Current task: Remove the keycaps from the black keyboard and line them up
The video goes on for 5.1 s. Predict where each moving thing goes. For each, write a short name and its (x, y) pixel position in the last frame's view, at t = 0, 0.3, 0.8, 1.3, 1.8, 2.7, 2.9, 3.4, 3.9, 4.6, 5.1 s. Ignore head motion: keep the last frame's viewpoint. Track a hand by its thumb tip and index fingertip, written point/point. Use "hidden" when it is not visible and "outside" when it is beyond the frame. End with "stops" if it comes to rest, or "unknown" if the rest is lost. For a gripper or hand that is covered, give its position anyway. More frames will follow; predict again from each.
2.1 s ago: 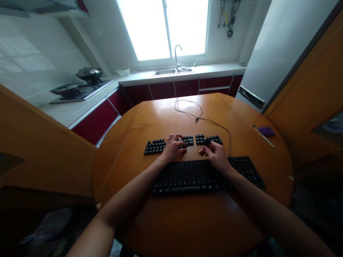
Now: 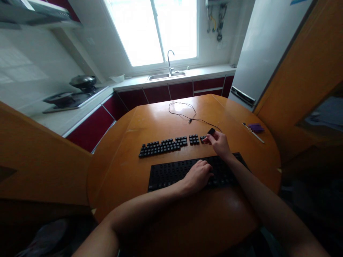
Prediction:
black wire keycap puller: (212, 132) (210, 133) (211, 132) (210, 133) (210, 133) (216, 129) (220, 126) (234, 147) (229, 164) (234, 152) (227, 139)
wide black keycap: hidden (211, 170) (184, 148) stops
small black keycap: hidden hidden hidden hidden hidden hidden hidden hidden hidden (227, 158) (221, 145)
left hand: (212, 175)/(212, 173) (213, 173)/(214, 170) (188, 149)/(188, 148) (187, 148)/(186, 146) (186, 148)/(185, 144) (209, 182)/(208, 161) (209, 194)/(211, 161) (201, 192)/(205, 160) (226, 179)/(226, 172) (227, 161)/(227, 158) (218, 150)/(225, 147)
right hand: (206, 134)/(206, 138) (205, 135)/(205, 139) (205, 135)/(205, 138) (204, 134)/(205, 139) (205, 135)/(205, 139) (210, 131)/(211, 135) (214, 128)/(214, 132) (228, 151)/(229, 152) (232, 168)/(228, 169) (231, 154)/(232, 158) (222, 143)/(221, 145)

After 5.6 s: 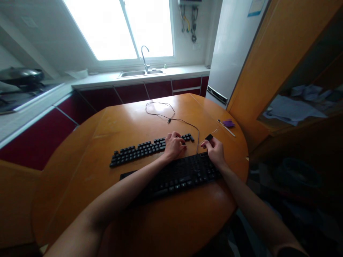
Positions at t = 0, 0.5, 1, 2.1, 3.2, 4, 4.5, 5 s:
black wire keycap puller: (210, 138) (210, 138) (215, 154) (202, 135) (202, 134) (215, 143) (217, 158) (218, 152)
small black keycap: hidden hidden hidden (197, 143) (185, 144) (185, 143) hidden hidden
left hand: (186, 146)/(185, 144) (185, 146)/(182, 138) (194, 153)/(193, 147) (198, 145)/(198, 143) (189, 146)/(187, 143) (189, 145)/(186, 137) (196, 153)/(198, 148) (198, 157)/(200, 155)
right hand: (205, 139)/(203, 144) (206, 140)/(204, 144) (213, 158)/(212, 159) (199, 139)/(200, 142) (199, 136)/(198, 141) (211, 145)/(210, 147) (215, 161)/(216, 165) (217, 156)/(216, 160)

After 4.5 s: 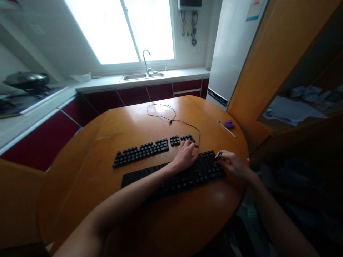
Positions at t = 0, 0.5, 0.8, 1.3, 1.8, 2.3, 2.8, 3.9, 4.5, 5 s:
black wire keycap puller: (218, 158) (219, 153) (218, 145) (196, 134) (204, 133) (207, 133) (206, 132) (197, 139) (155, 162) (151, 169)
small black keycap: hidden hidden (212, 151) (191, 144) (192, 143) (190, 144) (191, 143) hidden hidden hidden
left hand: (197, 154)/(198, 149) (199, 157)/(201, 156) (207, 159)/(205, 151) (192, 145)/(193, 139) (194, 146)/(194, 143) (193, 148)/(191, 145) (191, 144)/(188, 139) (101, 186)/(111, 182) (126, 201)/(129, 198) (128, 206)/(130, 200)
right hand: (216, 161)/(216, 165) (217, 156)/(217, 160) (214, 149)/(213, 151) (194, 139)/(192, 140) (201, 136)/(200, 140) (203, 134)/(202, 138) (203, 134)/(202, 139) (192, 143)/(192, 143) (153, 168)/(154, 170) (151, 174)/(151, 177)

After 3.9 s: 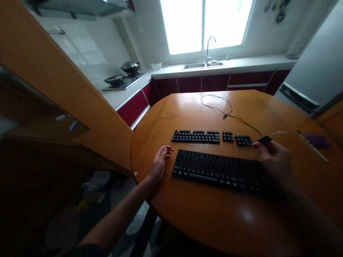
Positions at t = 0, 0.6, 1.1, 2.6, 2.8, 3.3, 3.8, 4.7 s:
black wire keycap puller: (265, 141) (210, 147) (203, 152) stops
wide black keycap: hidden (179, 168) (178, 167) (173, 144) stops
left hand: (167, 149)/(171, 149) (179, 168)/(181, 167) (179, 172)/(181, 169) (173, 145)/(173, 144) (174, 144)/(173, 144) (174, 143)/(171, 143) (165, 143)/(165, 146) (169, 147)/(166, 140)
right hand: (256, 143)/(254, 144) (207, 151)/(206, 154) (202, 156)/(202, 159) (202, 157)/(202, 161) stops

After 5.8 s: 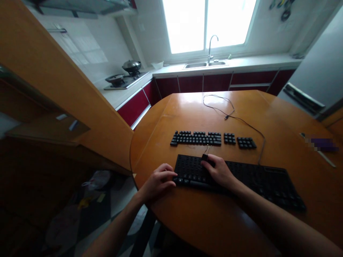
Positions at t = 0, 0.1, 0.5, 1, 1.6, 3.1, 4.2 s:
black wire keycap puller: (205, 158) (203, 159) (187, 168) (186, 167) (195, 154) (197, 152) (194, 162)
small black keycap: hidden hidden hidden hidden (190, 163) (179, 144) (178, 143)
left hand: (175, 183)/(177, 176) (175, 175)/(178, 172) (180, 174)/(183, 172) (186, 179)/(186, 176) (189, 167)/(191, 163) (180, 146)/(180, 144) (180, 142)/(179, 139)
right hand: (203, 161)/(204, 166) (201, 163)/(202, 168) (187, 172)/(187, 177) (186, 172)/(187, 177) (192, 159)/(190, 161) (194, 157)/(193, 163) (193, 167)/(194, 170)

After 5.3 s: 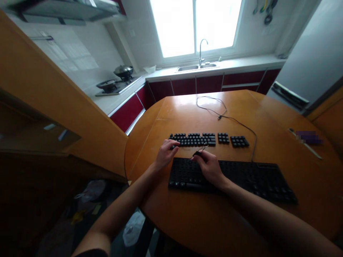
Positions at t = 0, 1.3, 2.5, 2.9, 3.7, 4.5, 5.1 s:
black wire keycap puller: (197, 154) (200, 151) (199, 152) (189, 172) (199, 153) stops
small black keycap: (192, 158) (178, 148) (176, 146) hidden hidden hidden hidden
small black keycap: hidden hidden hidden hidden (194, 159) (194, 160) (180, 148)
left hand: (179, 147)/(180, 145) (180, 149)/(180, 146) (178, 147)/(176, 140) (176, 144)/(177, 141) (185, 153)/(186, 150) (192, 165)/(195, 160) (180, 149)/(181, 147)
right hand: (195, 155)/(193, 159) (197, 152)/(196, 158) (196, 154)/(196, 159) (190, 177)/(190, 181) (196, 154)/(195, 160) stops

